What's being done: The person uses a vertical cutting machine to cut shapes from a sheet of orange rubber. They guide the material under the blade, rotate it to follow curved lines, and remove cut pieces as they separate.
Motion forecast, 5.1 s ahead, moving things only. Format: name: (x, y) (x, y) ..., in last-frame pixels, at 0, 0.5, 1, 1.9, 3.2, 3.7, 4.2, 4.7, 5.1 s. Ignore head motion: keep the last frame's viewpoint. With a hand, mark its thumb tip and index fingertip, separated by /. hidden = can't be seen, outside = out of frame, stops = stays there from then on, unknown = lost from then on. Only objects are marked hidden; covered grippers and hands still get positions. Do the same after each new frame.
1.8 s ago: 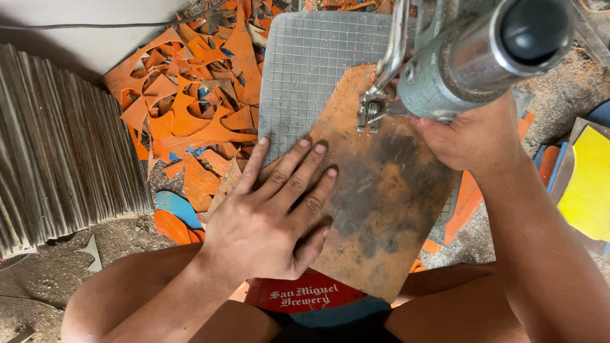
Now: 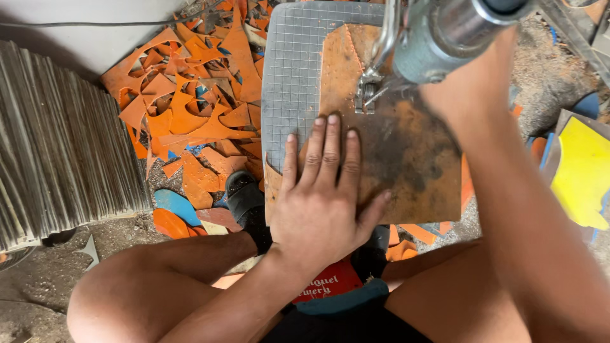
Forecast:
stained orange rubber sheet: (386, 148) (402, 130) (397, 133) (401, 140) (402, 145) (388, 109) (375, 95) (349, 84) (328, 94)
left hand: (374, 189)/(346, 136) (352, 172)/(352, 124) (354, 170)/(352, 124) (367, 171)/(353, 125) (378, 182)/(355, 128) (377, 174)/(357, 127) (332, 162)/(351, 128) (335, 163)/(333, 107) (335, 183)/(312, 129)
right hand: (409, 36)/(410, 11) (401, 154)/(407, 123) (405, 149)/(408, 122) (420, 132)/(419, 122) (430, 109)/(435, 96) unknown

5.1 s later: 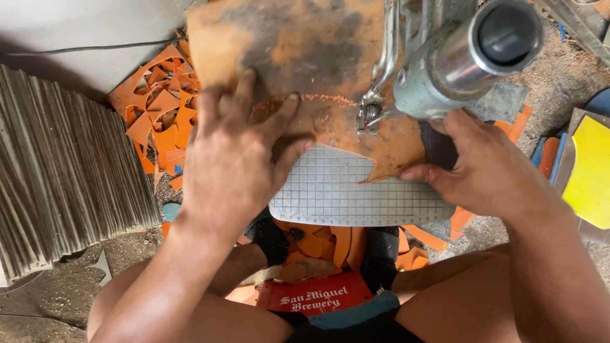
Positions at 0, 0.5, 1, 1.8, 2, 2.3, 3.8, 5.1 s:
stained orange rubber sheet: (310, 67) (290, 77) (280, 100) (282, 96) (284, 94) (282, 90) (467, 128) (408, 171)
small cut rubber piece: hidden hidden hidden hidden hidden hidden (294, 246) (327, 276)
left hand: (317, 151)/(295, 100) (322, 191)/(309, 106) (332, 201)/(303, 137) (326, 171)/(325, 134) (328, 167)/(326, 131) (330, 161)/(325, 125) (298, 288)/(259, 248) (346, 208)/(339, 196)
right hand: (402, 176)/(420, 115) (382, 184)/(401, 125) (387, 165)/(406, 126) (381, 134)/(396, 122) (385, 133)/(400, 113) (386, 124)/(405, 98) (411, 233)/(484, 175) (382, 206)/(431, 124)

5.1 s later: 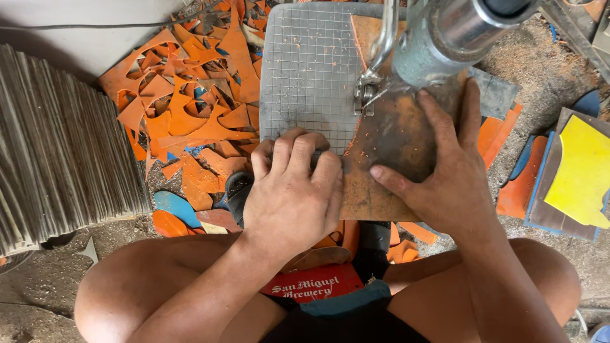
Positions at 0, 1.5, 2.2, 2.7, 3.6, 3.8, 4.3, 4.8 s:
stained orange rubber sheet: (400, 138) (386, 121) (392, 122) (391, 122) (397, 122) (397, 121) (397, 117) (411, 131)
left hand: (338, 174)/(331, 162) (337, 148)/(333, 129) (334, 120)/(338, 98) (331, 104)/(337, 83) (345, 50)/(355, 18) (346, 45)/(349, 22) (356, 33)/(341, 20) (354, 91)/(324, 55)
right hand: (374, 177)/(425, 93) (378, 133)/(412, 73) (396, 107)/(429, 51) (400, 121)/(445, 82) (360, 151)/(437, 80) (356, 147)/(437, 68) (348, 150)/(419, 69) (416, 125)/(441, 54)

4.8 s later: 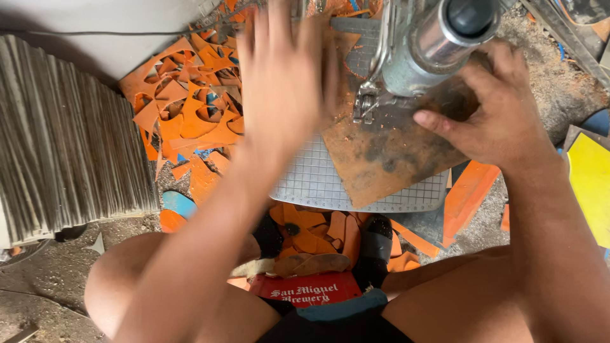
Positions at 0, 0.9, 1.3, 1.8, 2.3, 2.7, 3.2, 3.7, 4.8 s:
stained orange rubber sheet: (400, 129) (385, 167) (373, 177) (361, 164) (358, 145) (356, 140) (360, 128) (360, 117) (366, 104)
left hand: (344, 86)/(318, 54) (343, 186)/(317, 127) (360, 207)/(316, 149) (383, 209)/(324, 146) (374, 192)/(324, 122) unknown
right hand: (405, 123)/(428, 57) (407, 226)/(444, 167) (398, 270)/(426, 206) (410, 249)/(416, 204) (386, 240)/(403, 197) (391, 232)/(403, 187) (390, 225)/(405, 178) (391, 214)/(402, 169) (378, 212)/(395, 159)

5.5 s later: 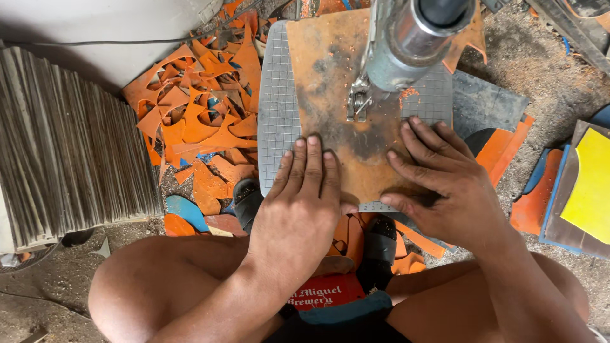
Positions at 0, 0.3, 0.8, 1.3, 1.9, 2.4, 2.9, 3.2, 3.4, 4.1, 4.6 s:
stained orange rubber sheet: (348, 105) (347, 91) (345, 82) (345, 72) (346, 62) (354, 52) (360, 48) (364, 45) (367, 45) (412, 70) (417, 72)
left hand: (353, 202)/(324, 153) (345, 195)/(320, 144) (334, 178)/(317, 130) (333, 167)/(318, 119) (332, 154)/(318, 104) (330, 140)/(319, 88) (325, 128)/(328, 67) (322, 116)/(334, 56) (319, 113)/(337, 53) (327, 137)/(309, 92) (314, 107)/(314, 73)
right hand: (383, 204)/(391, 156) (375, 201)/(388, 155) (366, 192)/(383, 148) (360, 184)/(380, 137) (358, 170)/(381, 122) (356, 159)/(380, 113) (347, 143)/(379, 102) (344, 129)/(378, 96) (344, 126)/(377, 100) (394, 144)/(394, 86) (383, 135)/(392, 84)

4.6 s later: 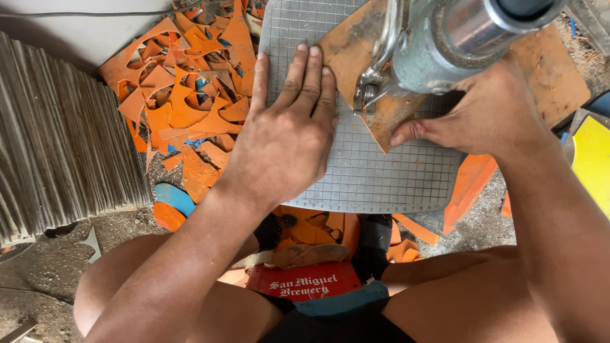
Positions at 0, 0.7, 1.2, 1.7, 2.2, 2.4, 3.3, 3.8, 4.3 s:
stained orange rubber sheet: (438, 76) (466, 84) (467, 84) (465, 91) (477, 96) (478, 110) (466, 197) (469, 195) (475, 190)
left hand: (323, 111)/(324, 72) (329, 96)/(336, 52) (330, 87)/(345, 44) (347, 112)/(340, 93) (374, 145)/(367, 138) (368, 145)/(363, 134) (351, 119)/(352, 88) (355, 104)/(356, 69) (354, 95)/(357, 64)
right hand: (395, 141)/(408, 86) (378, 142)/(402, 94) (371, 136)/(404, 88) (424, 148)/(424, 72) (417, 139)/(426, 60) (409, 147)/(430, 79) (379, 155)/(436, 105) (383, 140)/(438, 100) (385, 135)/(436, 100)

